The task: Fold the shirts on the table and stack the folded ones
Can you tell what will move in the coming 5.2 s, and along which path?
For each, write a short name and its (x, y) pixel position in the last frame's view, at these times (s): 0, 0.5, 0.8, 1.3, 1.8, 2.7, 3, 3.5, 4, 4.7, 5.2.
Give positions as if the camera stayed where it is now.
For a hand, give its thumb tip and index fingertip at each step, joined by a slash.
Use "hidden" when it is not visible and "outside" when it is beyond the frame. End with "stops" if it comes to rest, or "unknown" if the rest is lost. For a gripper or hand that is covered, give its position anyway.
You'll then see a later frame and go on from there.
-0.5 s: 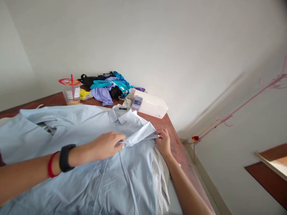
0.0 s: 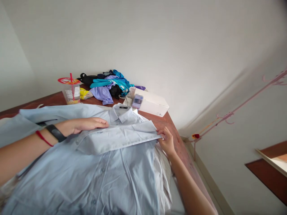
light blue button-up shirt: (105, 161) (105, 160) (108, 159) (110, 157) (111, 157) (111, 156) (109, 157) (103, 162) stops
right hand: (160, 138)/(158, 136) (162, 137)/(161, 133) (161, 137)/(162, 134) (158, 135)/(163, 129) (161, 139)/(162, 135) (160, 146)/(167, 146) (155, 134)/(155, 136) (145, 149)/(144, 135) (150, 135)/(150, 132) (148, 140)/(144, 132) (151, 137)/(145, 137)

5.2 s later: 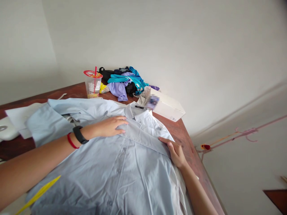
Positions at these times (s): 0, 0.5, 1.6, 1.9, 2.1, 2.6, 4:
right hand: (168, 143)/(159, 141) (161, 144)/(156, 141) (157, 149)/(153, 139) stops

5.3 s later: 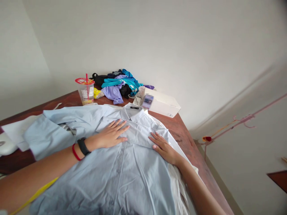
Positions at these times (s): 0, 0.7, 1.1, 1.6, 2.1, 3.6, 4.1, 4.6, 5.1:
left hand: (126, 139)/(129, 127) (125, 138)/(128, 126) (125, 138)/(128, 126) (125, 139)/(128, 127) (125, 138)/(128, 127) (124, 126)/(126, 125) (123, 121)/(125, 121) (115, 111)/(116, 108) (94, 109)/(90, 106)

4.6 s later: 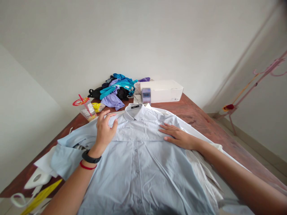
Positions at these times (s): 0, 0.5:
left hand: (116, 118)/(116, 115) (99, 123)/(95, 122)

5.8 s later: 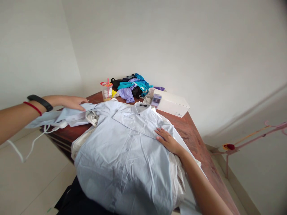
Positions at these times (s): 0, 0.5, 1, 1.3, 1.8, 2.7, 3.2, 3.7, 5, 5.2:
left hand: (87, 110)/(88, 105) (86, 104)/(84, 101) (74, 109)/(81, 103) (58, 98)/(59, 98) (62, 99)/(58, 101) (72, 70)/(80, 71) (132, 119)/(129, 112) (133, 143)/(138, 141) (140, 129)/(141, 131) (143, 131)/(143, 134)

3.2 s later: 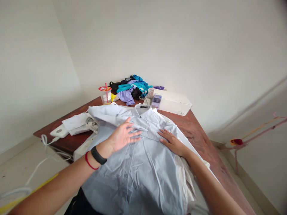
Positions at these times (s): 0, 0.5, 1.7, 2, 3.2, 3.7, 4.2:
left hand: (133, 124)/(130, 116) (135, 150)/(141, 147) (142, 134)/(144, 136) (145, 135)/(145, 139) (123, 133)/(124, 129) (117, 134)/(125, 125) (124, 126)/(132, 120)

